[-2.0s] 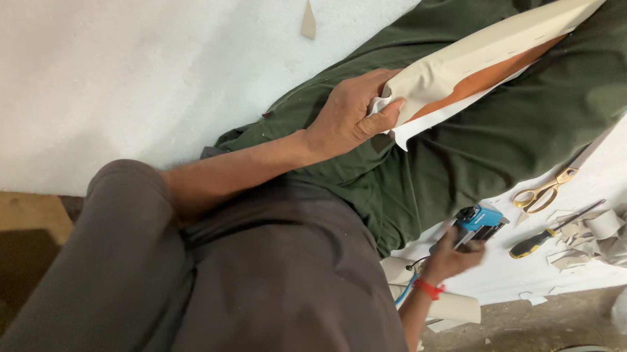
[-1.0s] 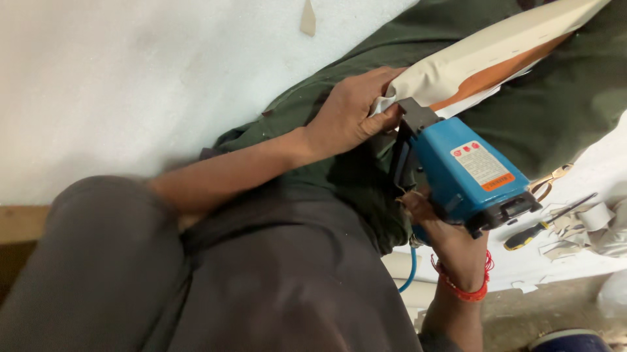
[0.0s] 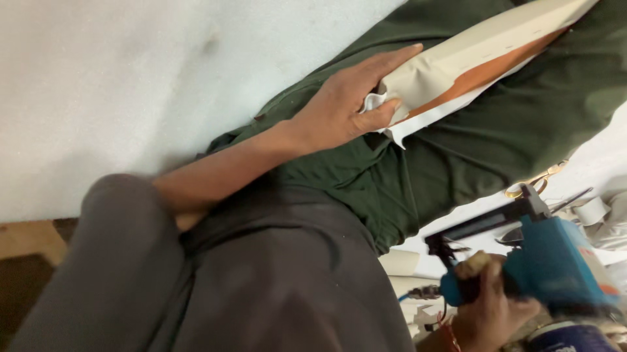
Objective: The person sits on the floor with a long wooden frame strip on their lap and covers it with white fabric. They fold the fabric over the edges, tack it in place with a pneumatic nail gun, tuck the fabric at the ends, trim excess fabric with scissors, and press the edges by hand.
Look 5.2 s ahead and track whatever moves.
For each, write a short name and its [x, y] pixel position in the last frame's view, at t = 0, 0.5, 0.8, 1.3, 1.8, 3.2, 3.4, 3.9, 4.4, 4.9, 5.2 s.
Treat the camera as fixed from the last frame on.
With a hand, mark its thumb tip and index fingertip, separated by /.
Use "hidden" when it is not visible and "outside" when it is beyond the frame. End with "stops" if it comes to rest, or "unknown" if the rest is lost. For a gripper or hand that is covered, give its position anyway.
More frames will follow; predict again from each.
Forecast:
blue pneumatic nail gun: [534, 259] [457, 224] [457, 224] [457, 224] [457, 224] [449, 165] [452, 167] [446, 165] [468, 231] [460, 227] [460, 227]
left hand: [394, 110]/[408, 49] [392, 105]/[413, 50] [391, 106]/[411, 55] [386, 110]/[397, 65] [398, 109]/[398, 77] [398, 115]/[406, 68] [399, 116]/[406, 69] [396, 111]/[404, 69] [390, 105]/[428, 39] [393, 104]/[438, 49] [387, 111]/[419, 27]
right hand: [484, 261]/[485, 269] [470, 225]/[501, 222] [420, 109]/[416, 107] [403, 105]/[397, 115] [405, 109]/[395, 115] [395, 199]/[401, 197] [398, 201]/[406, 181] [392, 198]/[402, 170] [443, 222]/[463, 223] [426, 130]/[416, 114] [428, 85]/[415, 97]

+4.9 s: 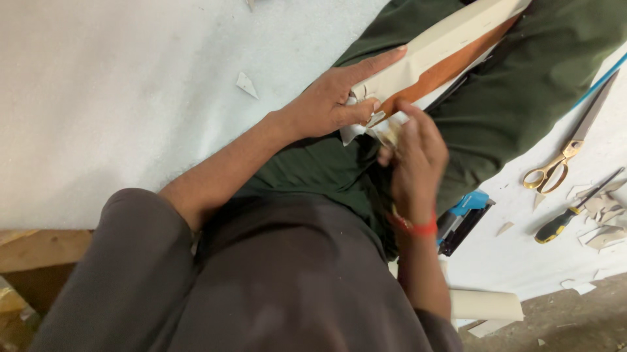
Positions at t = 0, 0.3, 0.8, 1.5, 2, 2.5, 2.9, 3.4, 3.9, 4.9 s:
wooden frame strip covered in white fabric: [441, 59] [438, 51] [441, 50] [437, 60] [436, 60] [440, 48] [436, 52] [435, 54] [399, 77] [380, 31]
blue pneumatic nail gun: [464, 218] [464, 218] [464, 218] [464, 213] [491, 185] [449, 132] [481, 128] [491, 144] [478, 228] [468, 235]
left hand: [372, 105]/[397, 50] [369, 111]/[382, 36] [389, 81]/[391, 58] [394, 94]/[390, 47] [391, 95]/[391, 45] [386, 99]/[383, 37] [383, 102]/[385, 36] [383, 95]/[396, 38] [363, 122]/[370, 47] [303, 39]/outside
right hand: [412, 126]/[401, 113] [402, 84]/[393, 97] [401, 88]/[393, 99] [434, 218]/[469, 213] [436, 224]/[445, 214] [410, 181]/[417, 166] [429, 177]/[443, 148] [436, 191]/[452, 159] [449, 225]/[492, 228] [547, 169]/[545, 166]

